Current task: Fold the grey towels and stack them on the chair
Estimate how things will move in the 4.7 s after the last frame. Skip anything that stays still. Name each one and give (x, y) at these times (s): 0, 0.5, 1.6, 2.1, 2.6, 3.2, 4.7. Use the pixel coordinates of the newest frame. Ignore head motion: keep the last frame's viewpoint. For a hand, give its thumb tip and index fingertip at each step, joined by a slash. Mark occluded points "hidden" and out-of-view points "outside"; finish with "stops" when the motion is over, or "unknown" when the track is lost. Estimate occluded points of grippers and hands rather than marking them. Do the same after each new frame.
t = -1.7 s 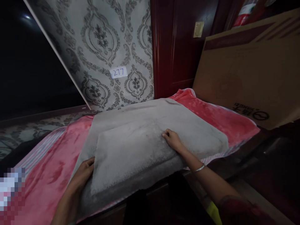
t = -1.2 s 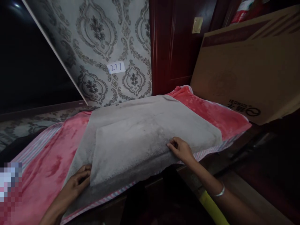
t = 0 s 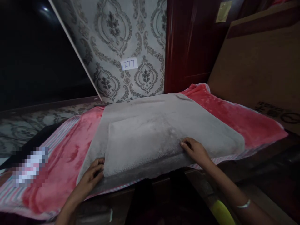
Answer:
left hand: (107, 172)/(106, 174) (106, 169)/(102, 178) (111, 125)/(110, 129) (110, 125)/(111, 128) (111, 125)/(111, 128) (134, 138)/(132, 129) (107, 152)/(103, 147)
right hand: (181, 143)/(182, 146) (175, 137)/(178, 140) (156, 113)/(159, 115) (160, 112)/(160, 115) (160, 112)/(160, 114) (141, 131)/(141, 122) (159, 143)/(154, 136)

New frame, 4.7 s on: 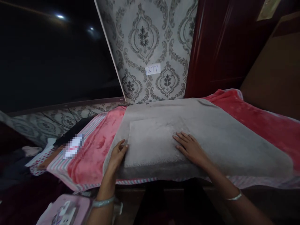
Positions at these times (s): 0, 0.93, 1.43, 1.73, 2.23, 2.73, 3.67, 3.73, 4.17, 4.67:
small grey towel: (157, 141) (158, 139) (157, 138) (155, 140) (157, 140) (154, 142) (159, 129) (160, 131) (165, 143) (165, 139)
left hand: (129, 144)/(125, 140) (131, 150)/(129, 145) (140, 149)/(136, 143) (138, 149)/(134, 142) (122, 144)/(125, 139) (135, 134)/(128, 130) (136, 130)/(129, 119) (139, 134)/(131, 123) (147, 146)/(138, 136) (147, 142)/(139, 134)
right hand: (177, 145)/(172, 137) (176, 145)/(172, 136) (176, 145)/(172, 136) (179, 146)/(175, 138) (187, 139)/(184, 131) unknown

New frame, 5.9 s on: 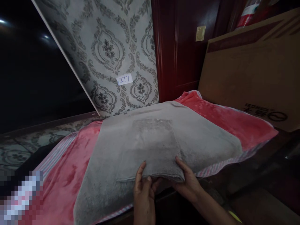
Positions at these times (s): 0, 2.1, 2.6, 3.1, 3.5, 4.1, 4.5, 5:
small grey towel: (150, 149) (139, 139) (136, 152) (137, 152) (136, 151) (134, 151) (136, 152) (139, 153)
left hand: (150, 174)/(143, 162) (113, 124)/(112, 119) (114, 153)/(114, 151) unknown
right hand: (173, 159)/(167, 159) (163, 137)/(157, 124) (158, 148)/(155, 145) (159, 154)/(154, 145) (163, 147)/(159, 137) (141, 149)/(138, 141) (138, 140)/(137, 131) (135, 129)/(137, 123)

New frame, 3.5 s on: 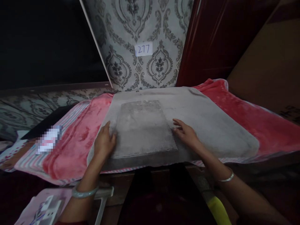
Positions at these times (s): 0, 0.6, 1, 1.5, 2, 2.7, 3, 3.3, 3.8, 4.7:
left hand: (118, 132)/(112, 122) (138, 130)/(135, 120) (135, 122)/(133, 113) (134, 110)/(131, 105) (128, 110)/(126, 106) (119, 141)/(118, 132) (115, 148)/(115, 143) (125, 148)/(124, 142) (139, 146)/(136, 146) (141, 141)/(137, 138)
right hand: (171, 128)/(168, 119) (148, 126)/(146, 119) (145, 118)/(146, 109) (145, 107)/(147, 102) (149, 108)/(149, 103) (166, 135)/(164, 127) (170, 136)/(169, 126) (169, 136)/(169, 126) (169, 136)/(169, 126) (174, 134)/(174, 125)

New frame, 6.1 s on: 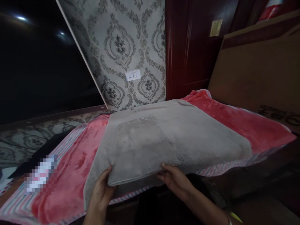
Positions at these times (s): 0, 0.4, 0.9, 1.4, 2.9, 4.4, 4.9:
small grey towel: (143, 148) (142, 149) (142, 149) (140, 150) (141, 148) (141, 125) (149, 118)
left hand: (113, 168)/(111, 162) (115, 152)/(112, 147) (119, 149)/(115, 143) stops
right hand: (161, 164)/(161, 164) (184, 161)/(181, 169) (162, 133)/(162, 130) (156, 133)/(154, 133) (157, 130)/(152, 132) (157, 131)/(154, 122) (157, 127)/(157, 114)

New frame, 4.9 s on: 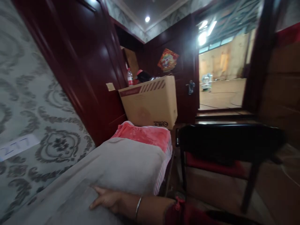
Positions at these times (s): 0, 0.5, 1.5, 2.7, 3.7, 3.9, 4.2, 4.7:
small grey towel: (70, 209) (144, 164) (215, 138) stops
right hand: (88, 212)/(86, 187) (192, 134)/(179, 120) (257, 115)/(253, 111) (245, 131)/(237, 113) (253, 134)/(244, 113) (239, 124)/(231, 108) (216, 137)/(205, 125) (154, 190)/(145, 187)

